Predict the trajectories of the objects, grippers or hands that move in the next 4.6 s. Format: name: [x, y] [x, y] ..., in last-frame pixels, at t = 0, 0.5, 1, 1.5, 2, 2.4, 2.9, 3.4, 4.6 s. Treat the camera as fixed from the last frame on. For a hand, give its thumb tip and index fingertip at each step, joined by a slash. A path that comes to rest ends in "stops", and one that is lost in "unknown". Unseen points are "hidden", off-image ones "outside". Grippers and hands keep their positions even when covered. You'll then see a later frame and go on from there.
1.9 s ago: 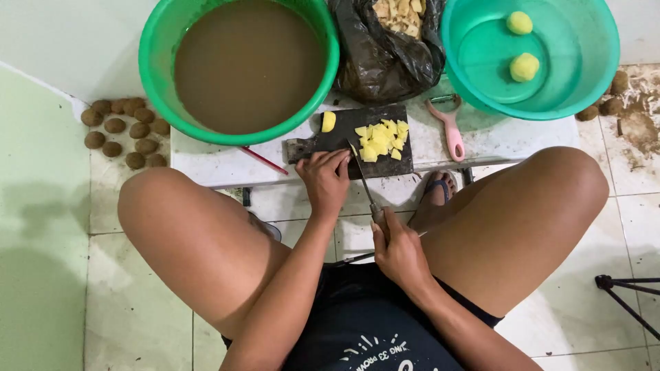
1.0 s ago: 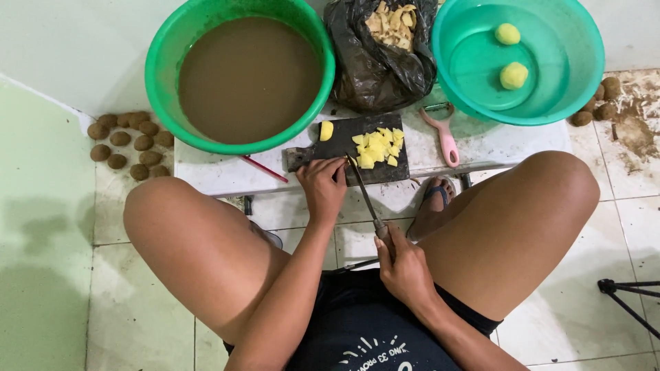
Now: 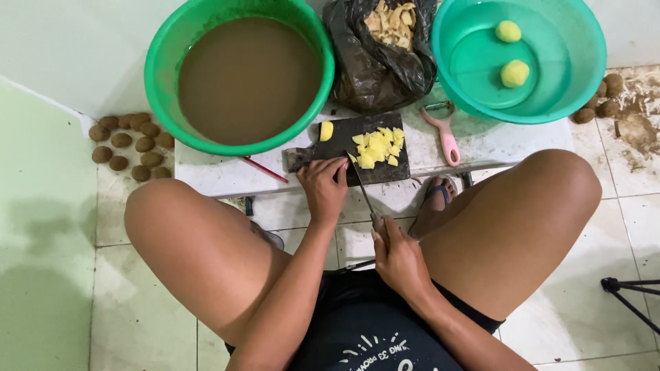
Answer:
right hand: [374, 235]/[383, 216] [381, 247]/[384, 229] [380, 244]/[385, 223] [371, 231]/[381, 213] [380, 240]/[390, 224] [381, 248]/[387, 227] [375, 235]/[383, 219] [378, 240]/[386, 226] [371, 237]/[380, 220]

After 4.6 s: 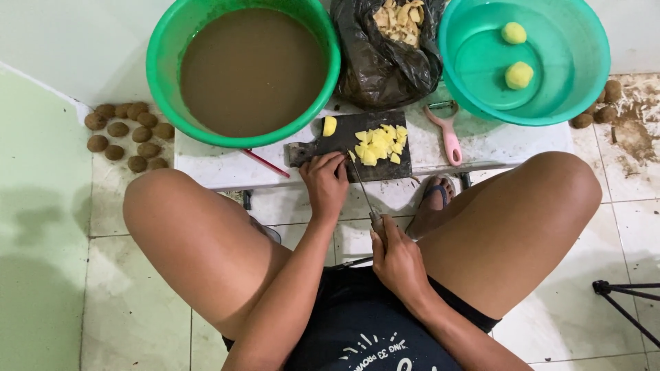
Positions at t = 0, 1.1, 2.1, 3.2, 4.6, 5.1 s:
kitchen knife: [370, 205] [376, 209] [375, 209] [372, 205] [373, 211] [384, 203]
right hand: [371, 234]/[381, 216] [384, 245]/[388, 227] [383, 245]/[388, 222] [375, 234]/[385, 215] [381, 246]/[386, 224] [386, 230]/[396, 214]

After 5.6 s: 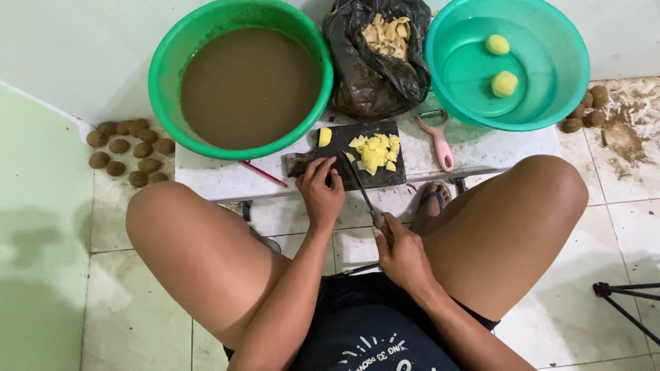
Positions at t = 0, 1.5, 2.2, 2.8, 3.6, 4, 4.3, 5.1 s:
kitchen knife: [370, 205] [417, 179] [417, 191] [393, 203] [391, 204] [378, 209] stops
peeled potato chunk: [324, 141] [324, 141] [324, 141] [325, 140] [333, 156] [337, 159] stops
left hand: [332, 169]/[337, 157] [395, 164]/[392, 148] [341, 148]/[319, 133] [329, 144]/[323, 130] [333, 163]/[331, 139] [336, 161]/[336, 155] stops
right hand: [375, 231]/[384, 214] [430, 221]/[435, 193] [429, 233]/[442, 203] [405, 236]/[413, 212] [397, 233]/[404, 211] [388, 237]/[393, 226] [381, 237]/[387, 224] [380, 234]/[386, 226]

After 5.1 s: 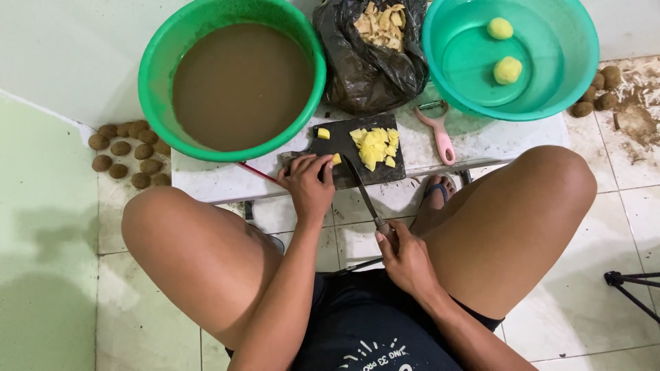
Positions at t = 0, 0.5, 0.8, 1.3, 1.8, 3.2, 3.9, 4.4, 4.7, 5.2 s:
kitchen knife: [372, 211] [368, 203] [364, 203] [363, 203] [363, 204] [369, 209] [365, 206] [362, 204] [360, 201] [368, 209]
right hand: [378, 236]/[384, 227] [368, 230]/[378, 236] [364, 227]/[376, 237] [364, 232]/[376, 238] [365, 231]/[374, 235] [371, 234]/[383, 241] [368, 236]/[378, 238] [363, 231]/[374, 231] [361, 227]/[372, 229] [368, 235]/[380, 238]

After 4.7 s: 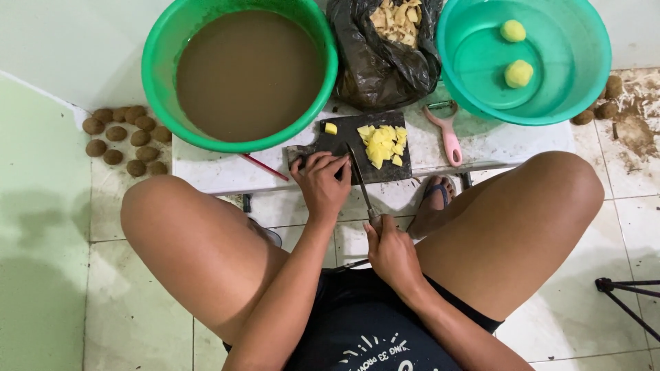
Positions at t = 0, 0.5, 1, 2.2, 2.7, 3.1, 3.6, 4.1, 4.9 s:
kitchen knife: [367, 199] [375, 208] [375, 210] [369, 201] [374, 205] [382, 210] [375, 210] [370, 204] [375, 207]
right hand: [367, 226]/[377, 228] [375, 234]/[385, 237] [376, 237]/[383, 238] [366, 227]/[378, 226] [376, 228]/[386, 226] [382, 238]/[392, 239] [374, 238]/[386, 233] [371, 230]/[382, 229] [377, 231]/[390, 228]

